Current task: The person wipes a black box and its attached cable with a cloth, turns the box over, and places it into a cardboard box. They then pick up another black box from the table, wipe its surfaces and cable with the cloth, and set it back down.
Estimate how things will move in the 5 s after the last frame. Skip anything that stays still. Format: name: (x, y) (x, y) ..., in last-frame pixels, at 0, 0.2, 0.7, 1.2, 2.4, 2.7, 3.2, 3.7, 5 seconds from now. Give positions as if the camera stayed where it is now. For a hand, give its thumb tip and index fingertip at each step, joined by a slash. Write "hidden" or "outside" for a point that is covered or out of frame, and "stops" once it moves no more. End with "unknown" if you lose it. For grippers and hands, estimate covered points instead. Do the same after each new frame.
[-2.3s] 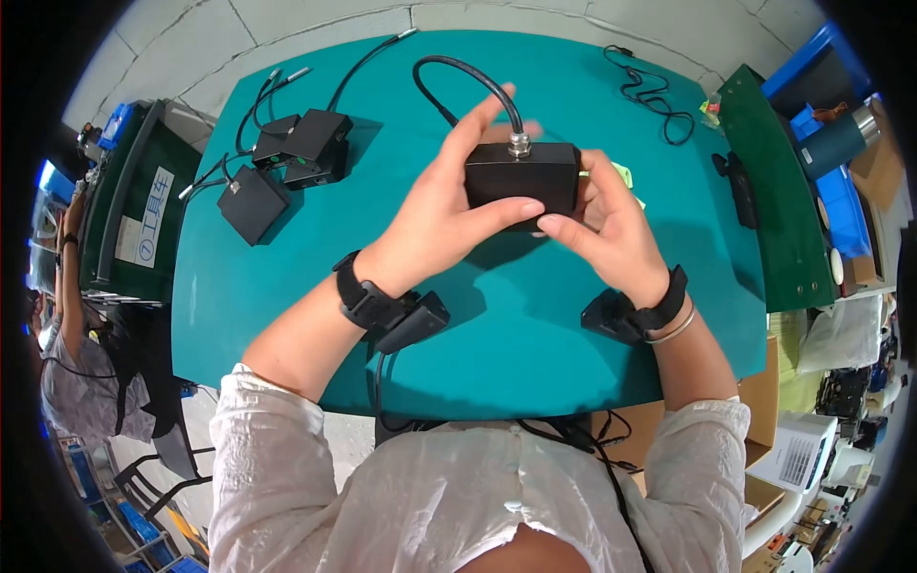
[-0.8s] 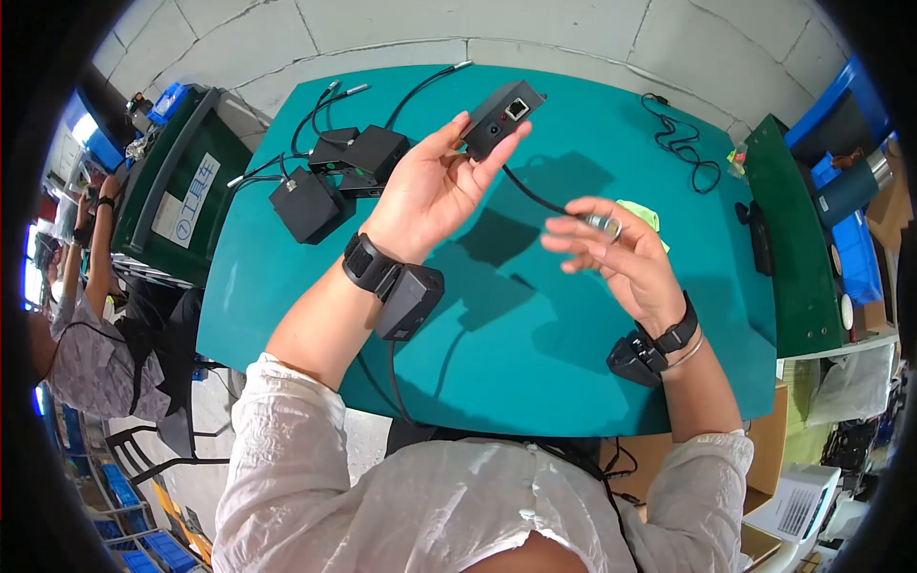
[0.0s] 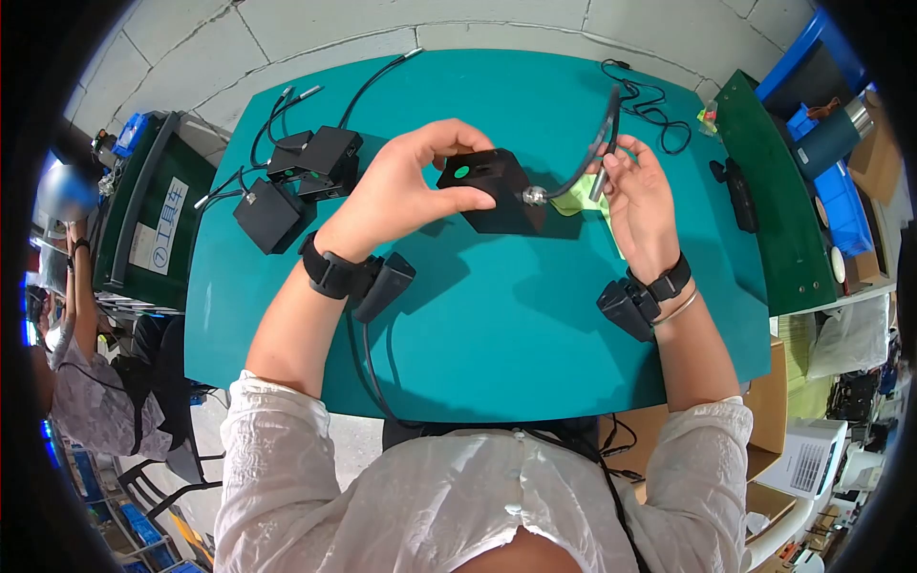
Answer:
black box with gooseneck cable: (490, 191) (512, 223) (517, 228) (252, 58) (303, 153) stops
left hand: (482, 207)/(490, 154) (504, 240)/(530, 192) (521, 236)/(539, 158) (220, 85)/(204, 61) (522, 198)/(542, 204) (513, 199)/(533, 205) (499, 196)/(519, 195) (507, 200)/(526, 198) (521, 208)/(559, 207)
right hand: (613, 155)/(608, 139) (614, 154)/(602, 140) (627, 151)/(611, 136) (603, 159)/(597, 136) (753, 204)/(742, 176) (775, 416)/(773, 408) (682, 442)/(678, 448) (732, 452)/(726, 454) (574, 149)/(557, 161)

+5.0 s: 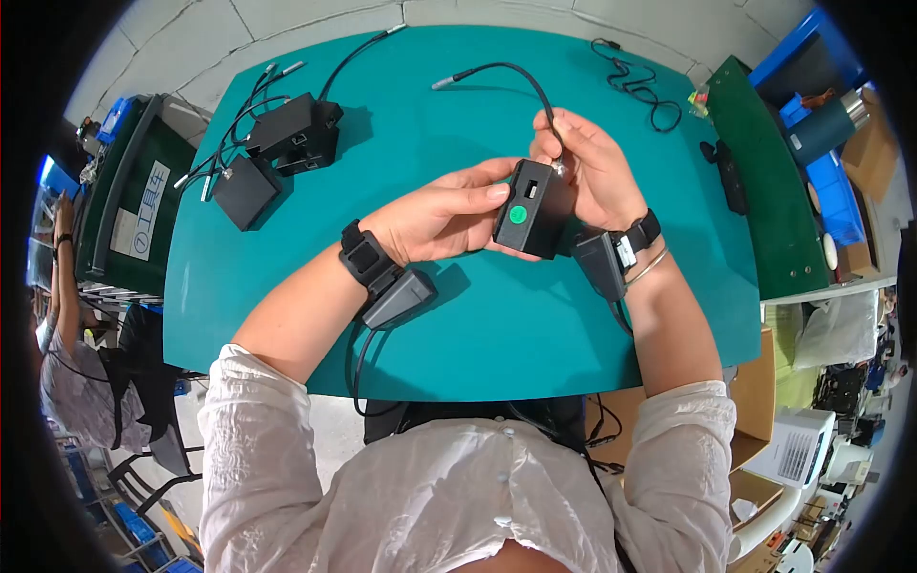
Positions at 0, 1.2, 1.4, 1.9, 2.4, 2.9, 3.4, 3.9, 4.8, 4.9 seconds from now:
black box with gooseneck cable: (533, 209) (518, 175) (510, 192) (493, 171) (471, 124) (482, 110) (478, 123) (483, 145) (492, 159) (490, 130)
light green cloth: (577, 212) (567, 157) (516, 158) (489, 145) (580, 98) (578, 111) (531, 148) (521, 141) (517, 137) (477, 171)
left hand: (504, 170)/(545, 174) (496, 154)/(517, 159) (504, 159)/(521, 162) (466, 139)/(501, 149) (430, 96)/(511, 110) (454, 100)/(497, 92) (484, 134)/(470, 98) (491, 172)/(475, 138) (465, 114)/(499, 102) (458, 119)/(489, 112)
right hand: (561, 115)/(544, 127) (581, 152)/(576, 133) (537, 158)/(528, 134) (500, 185)/(498, 142) (600, 126)/(598, 90) (604, 110)/(589, 76) (541, 155)/(535, 162) (529, 159)/(527, 121) (536, 167)/(506, 125) (506, 216)/(467, 180)

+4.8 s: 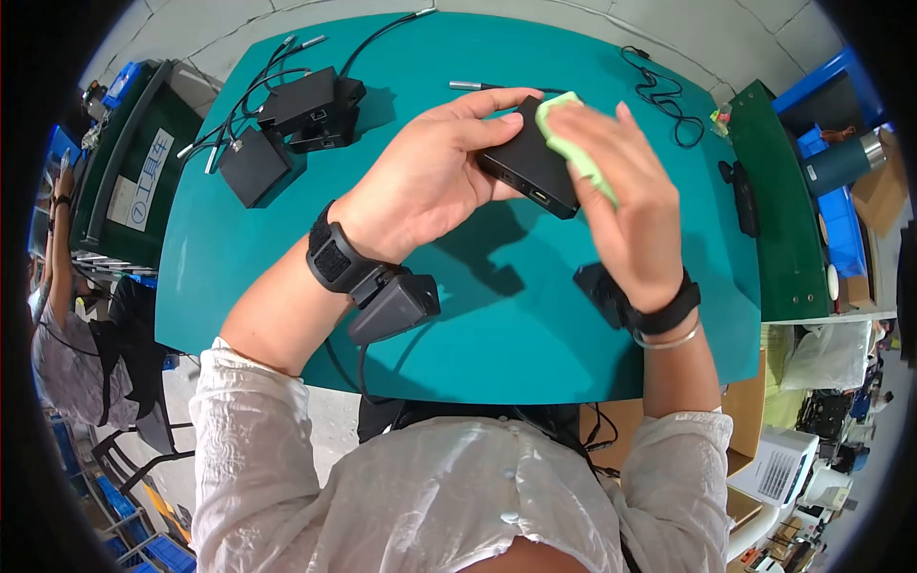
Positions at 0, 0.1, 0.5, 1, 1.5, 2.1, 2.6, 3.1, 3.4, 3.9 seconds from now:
black box with gooseneck cable: (533, 159) (532, 128) (529, 134) (541, 139) (533, 153) (535, 75) (585, 84) (539, 60) (544, 49) (545, 64)
light green cloth: (573, 143) (531, 174) (516, 174) (545, 192) (603, 204) (624, 197) stops
left hand: (513, 109)/(544, 101) (502, 113)/(531, 109) (494, 125)/(525, 128) (533, 134)/(539, 85) (535, 147)/(522, 123) (537, 77)/(514, 53) (602, 109)/(572, 40) (548, 60)/(514, 31) (573, 68)/(506, 2) (557, 91)/outside
right hand: (577, 174)/(556, 127) (546, 222)/(512, 180) (526, 203)/(512, 168) (566, 137)/(542, 149) (594, 151)/(606, 177) (443, 254)/(422, 263) (457, 241)/(420, 279) (436, 272)/(414, 257) (439, 266)/(413, 266) (439, 277)/(435, 274)

